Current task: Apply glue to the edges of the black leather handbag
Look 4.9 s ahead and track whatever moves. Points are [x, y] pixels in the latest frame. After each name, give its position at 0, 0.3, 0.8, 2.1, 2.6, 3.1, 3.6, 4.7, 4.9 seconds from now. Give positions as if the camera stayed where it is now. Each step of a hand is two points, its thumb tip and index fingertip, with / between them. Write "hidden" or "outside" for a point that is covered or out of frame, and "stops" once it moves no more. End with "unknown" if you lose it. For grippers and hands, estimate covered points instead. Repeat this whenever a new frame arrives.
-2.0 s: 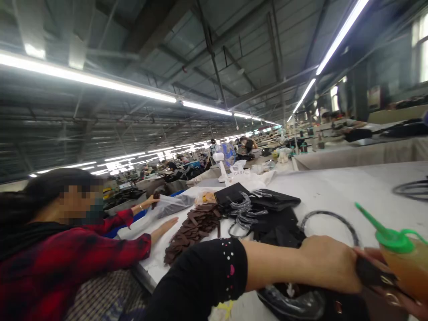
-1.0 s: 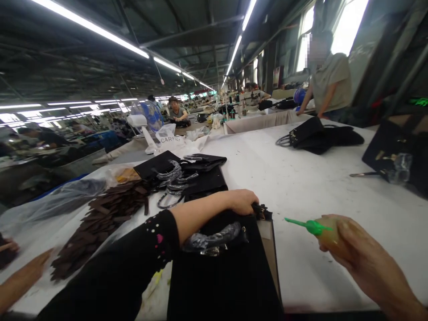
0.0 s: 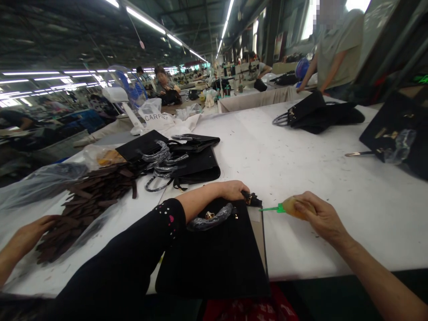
glue bottle with green nozzle: [295, 208] [296, 205] [296, 210] [296, 211] [296, 217] [298, 224] [300, 229] [304, 250] [304, 245]
right hand: [296, 204]/[292, 203] [297, 202]/[292, 201] [296, 203]/[292, 203] [299, 211]/[294, 209] [298, 216]/[293, 215] [300, 222]/[294, 220] [300, 223]/[294, 221] [305, 245]/[296, 239] [308, 247]/[297, 239]

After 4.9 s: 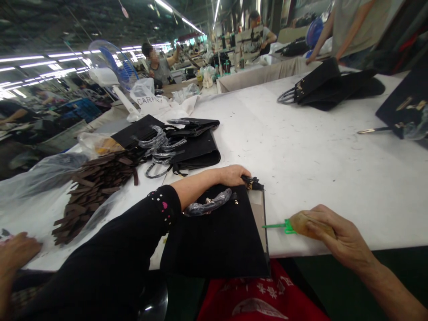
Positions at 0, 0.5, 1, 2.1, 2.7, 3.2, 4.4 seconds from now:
black leather handbag: [216, 231] [215, 229] [226, 202] [218, 211] stops
glue bottle with green nozzle: [304, 225] [306, 232] [307, 205] [298, 211] [299, 209] [299, 206] [302, 204]
left hand: [245, 187]/[249, 188] [243, 184]/[246, 186] [249, 163]/[253, 169] [242, 179]/[245, 178] [248, 179]/[247, 177] [251, 178]/[248, 175] [250, 175]/[248, 174]
right hand: [308, 227]/[298, 220] [310, 233]/[298, 226] [312, 209]/[303, 198] [304, 210]/[294, 204] [311, 210]/[302, 201] [312, 208]/[303, 198] [310, 208]/[304, 203]

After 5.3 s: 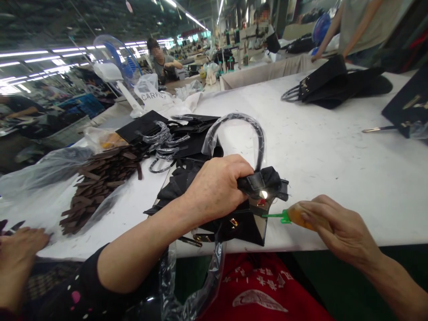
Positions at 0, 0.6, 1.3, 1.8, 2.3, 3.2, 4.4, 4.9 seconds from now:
black leather handbag: [222, 217] [226, 225] [219, 226] [229, 223] [231, 226] [232, 230] [231, 244] [228, 249]
glue bottle with green nozzle: [302, 216] [306, 214] [304, 226] [304, 228] [306, 218] [304, 238] [311, 247] [310, 245]
left hand: [248, 189]/[255, 190] [249, 194]/[255, 196] [245, 195]/[252, 197] [244, 193]/[251, 197] [247, 195]/[250, 200] [240, 201]/[249, 206] [232, 232]/[253, 238] [232, 237]/[250, 242]
right hand: [309, 215]/[297, 206] [307, 213]/[301, 209] [305, 220]/[298, 216] [306, 223]/[298, 218] [310, 221]/[300, 212] [308, 233]/[297, 225] [314, 248]/[302, 239] [312, 245]/[302, 238]

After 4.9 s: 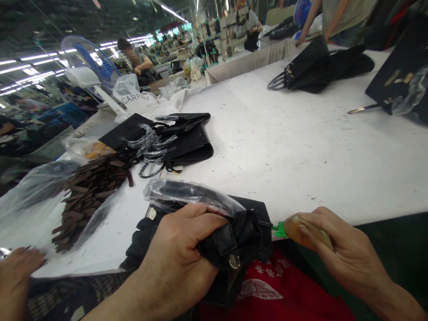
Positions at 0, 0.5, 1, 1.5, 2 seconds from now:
glue bottle with green nozzle: [302, 232] [302, 235] [303, 239] [307, 242] [313, 249]
left hand: [220, 235]/[238, 238] [223, 237]/[232, 251] [224, 240]/[238, 247] [223, 241]/[234, 253] [219, 247]/[228, 260]
right hand: [304, 231]/[295, 226] [302, 231]/[298, 232] [301, 231]/[297, 232] [306, 234]/[298, 234] [309, 239]/[301, 236]

